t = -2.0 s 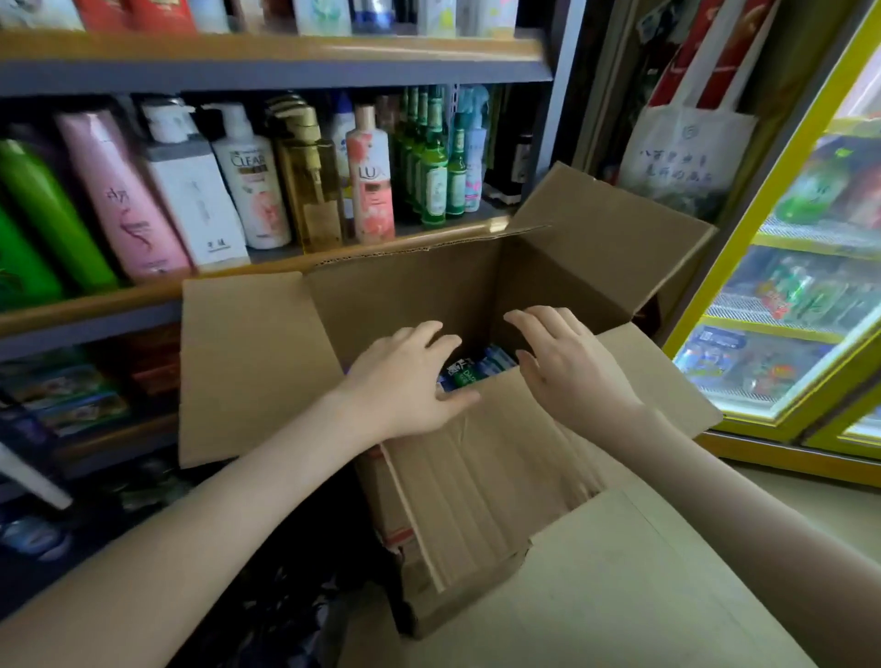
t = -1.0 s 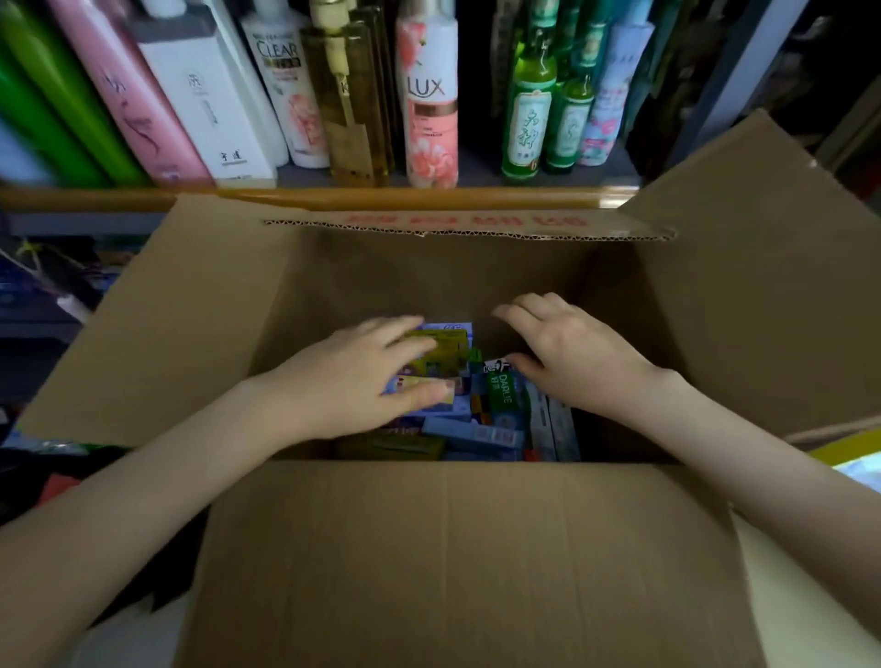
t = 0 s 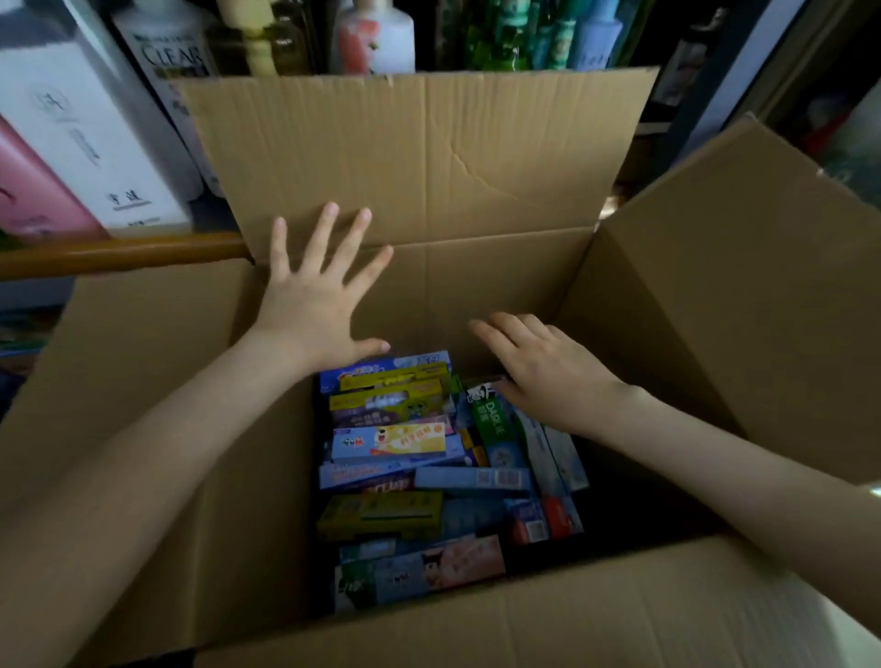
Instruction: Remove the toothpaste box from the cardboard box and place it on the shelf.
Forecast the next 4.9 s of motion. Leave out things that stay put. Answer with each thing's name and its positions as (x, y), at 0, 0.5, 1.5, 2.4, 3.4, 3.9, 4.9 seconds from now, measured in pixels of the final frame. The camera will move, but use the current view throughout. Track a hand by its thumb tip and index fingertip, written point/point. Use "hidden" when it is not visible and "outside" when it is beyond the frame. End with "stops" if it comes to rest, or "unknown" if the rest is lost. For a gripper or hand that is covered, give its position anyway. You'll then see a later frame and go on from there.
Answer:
large cardboard box: (447, 399) (437, 402) (434, 399) (461, 433) stops
red and blue Colgate toothpaste box: (555, 501) (555, 501) (531, 483) (470, 365) outside outside outside
red and blue Colgate toothpaste box: (526, 512) (526, 512) (515, 497) (475, 422) outside outside outside
left hand: (393, 338)/(387, 237) (382, 343)/(380, 248) (371, 346)/(376, 254) (433, 320)/(436, 372) outside outside outside
right hand: (487, 378)/(468, 307) (476, 454)/(459, 389) (541, 508)/(498, 475) (559, 352)/(531, 321) outside outside outside

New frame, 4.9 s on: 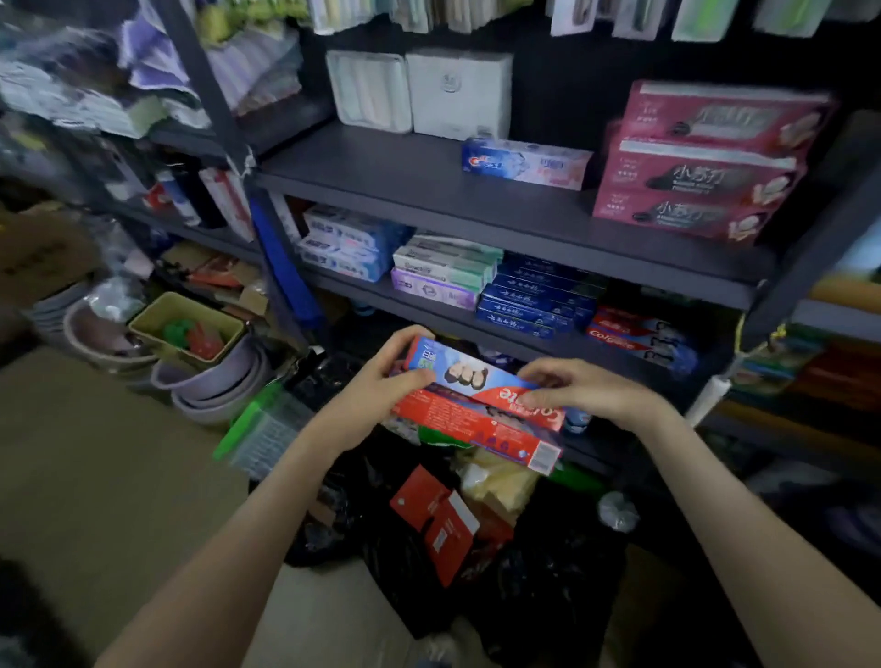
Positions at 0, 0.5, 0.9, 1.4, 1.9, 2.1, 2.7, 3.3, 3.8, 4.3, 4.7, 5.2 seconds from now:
red and blue Colgate toothpaste box: (485, 384) (589, 399) (608, 372) (622, 350) (629, 346) (629, 346) (629, 346) (629, 346) (629, 346) (629, 346) (629, 346) hidden
red and blue Colgate toothpaste box: (475, 428) (503, 384) (510, 337) (527, 346) (566, 359) (590, 359) (617, 357) (633, 354) (625, 364) (625, 364) (625, 364) hidden
left hand: (438, 372)/(437, 340) (469, 334)/(479, 333) (479, 319)/(477, 316) (499, 332)/(491, 330) (549, 344)/(539, 338) (577, 349)/(567, 334) (591, 352)/(574, 329) (602, 351)/(592, 330) (774, 431)/(776, 385) unknown
right hand: (517, 402)/(509, 382) (588, 364)/(595, 380) (628, 362)/(615, 368) (682, 386)/(640, 381) (577, 369)/(597, 338) (593, 393)/(609, 355) (633, 392)/(641, 349) (644, 387)/(654, 344) (797, 434)/(817, 405) unknown

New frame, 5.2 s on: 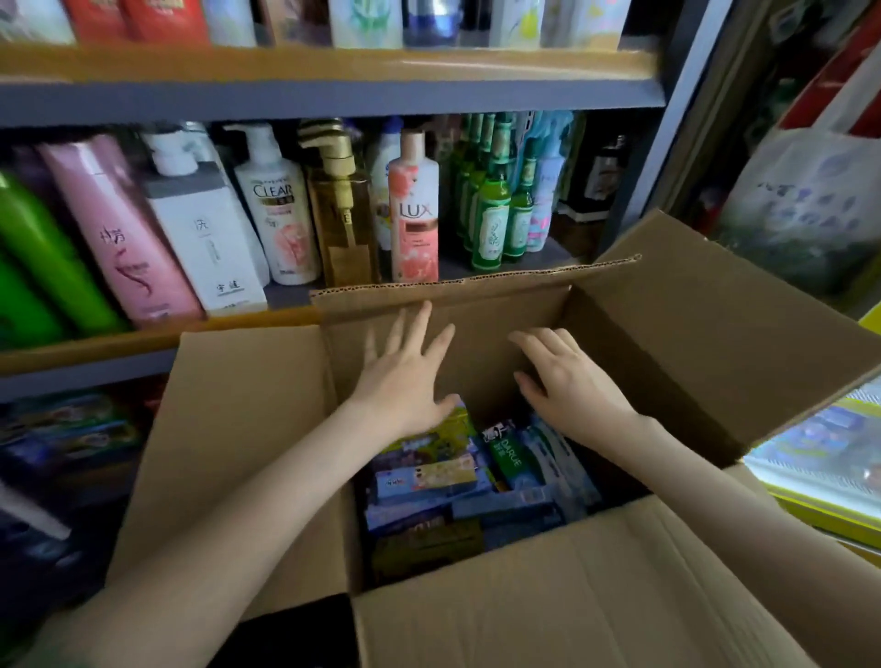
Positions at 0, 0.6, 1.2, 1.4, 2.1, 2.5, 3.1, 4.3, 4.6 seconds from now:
large cardboard box: (482, 420) (467, 438) (476, 435) (471, 435) (472, 436) (472, 433) (469, 434) (458, 461) (458, 461)
green and blue Darlie toothpaste box: (512, 459) (512, 459) (512, 459) (512, 459) (512, 459) (512, 459) (512, 463) (275, 472) outside
left hand: (460, 393)/(451, 318) (385, 380)/(383, 311) (389, 394)/(388, 322) (386, 397)/(385, 324) (379, 397)/(380, 329) (370, 393)/(375, 330) (436, 387)/(456, 320) (116, 426)/(141, 441) outside
right hand: (521, 376)/(513, 337) (473, 355)/(454, 313) (441, 374)/(423, 333) (435, 385)/(419, 342) (462, 449)/(450, 422) (492, 426)/(469, 393) (498, 451)/(499, 416) (373, 384)/(363, 377) outside/(25, 425)

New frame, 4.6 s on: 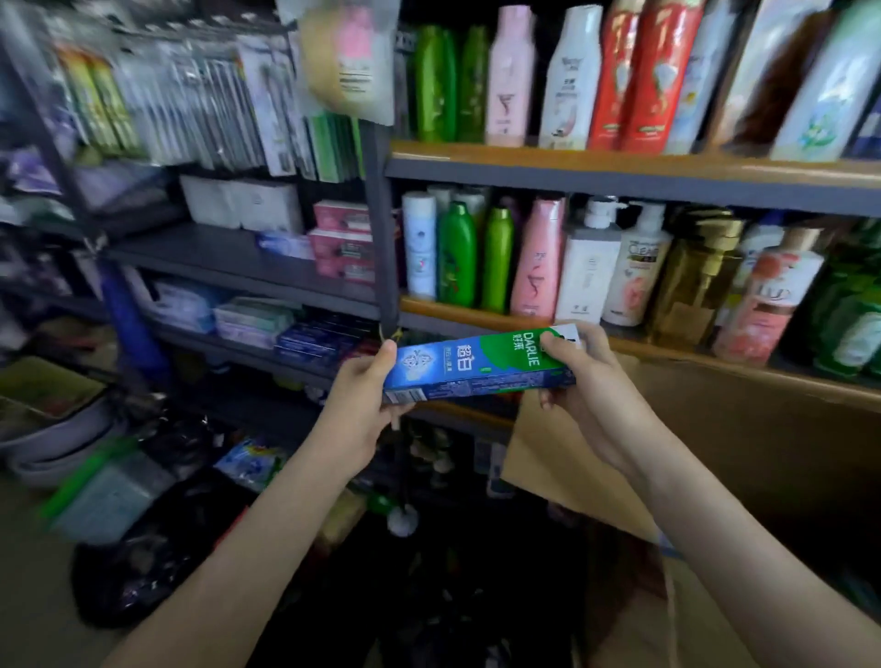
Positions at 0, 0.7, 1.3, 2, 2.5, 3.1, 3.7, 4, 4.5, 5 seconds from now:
large cardboard box: (730, 503) (730, 503) (730, 503) (730, 503) (730, 503) (730, 503) (730, 503) (730, 503) (773, 505) (777, 509)
green and blue Darlie toothpaste box: (482, 364) (240, 277) (163, 269) (165, 255) (224, 246) (228, 236) stops
left hand: (394, 343)/(409, 362) (186, 273)/(204, 302) (155, 283)/(162, 256) (146, 251)/(118, 213) (207, 249)/(219, 236) (223, 252)/(229, 238) (336, 363)/(369, 347) (509, 460)/(560, 423) (718, 447)/(764, 384) (690, 436)/(701, 368)
right hand: (539, 339)/(551, 335) (298, 264)/(301, 273) (203, 247)/(214, 240) (187, 269)/(206, 257) (230, 247)/(243, 231) (243, 255)/(251, 243) (344, 396)/(362, 365) (630, 632)/(673, 557) (845, 515)/(865, 457) (768, 492)/(759, 439)

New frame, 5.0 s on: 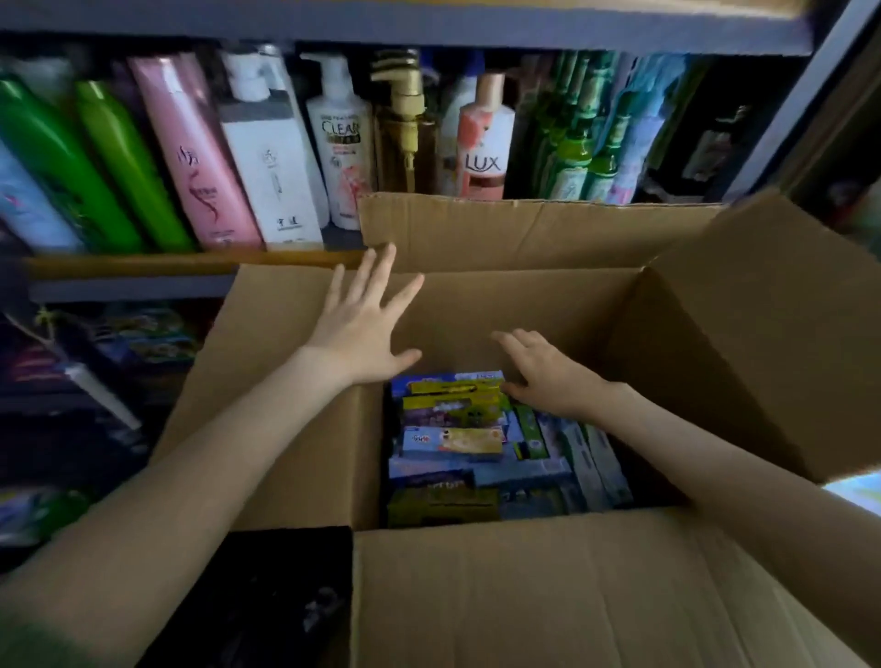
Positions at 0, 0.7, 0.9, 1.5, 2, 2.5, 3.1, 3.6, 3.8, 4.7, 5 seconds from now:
large cardboard box: (509, 393) (509, 401) (509, 399) (490, 426) stops
yellow and pink children's toothpaste box: (454, 386) (454, 386) (446, 390) (448, 377) (27, 510) outside outside outside outside outside outside
yellow and purple children's toothpaste box: (452, 408) (452, 408) (440, 407) (434, 415) (7, 611) outside outside outside outside outside outside
left hand: (421, 350)/(420, 270) (424, 345)/(435, 268) (425, 346)/(431, 269) (352, 291)/(401, 366) outside outside outside outside outside outside outside
right hand: (499, 380)/(488, 328) (473, 426)/(466, 370) (461, 422)/(465, 383) (472, 397)/(447, 359) (61, 509)/(20, 493) outside outside outside outside outside outside

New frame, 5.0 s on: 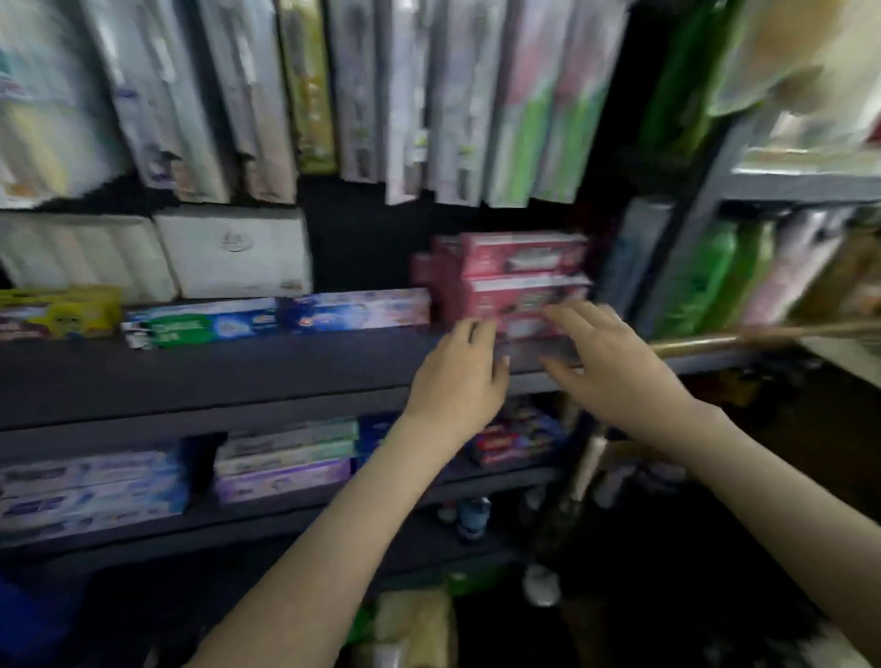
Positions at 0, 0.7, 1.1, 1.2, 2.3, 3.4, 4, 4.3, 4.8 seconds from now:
large cardboard box: (840, 399) (840, 399) (840, 399) (840, 399) outside outside outside outside outside
left hand: (508, 352)/(496, 317) outside outside outside (873, 406)/(865, 346) outside/(855, 385) outside/(853, 385) outside outside
right hand: (546, 359)/(541, 313) outside outside outside outside/(855, 395) outside outside outside outside

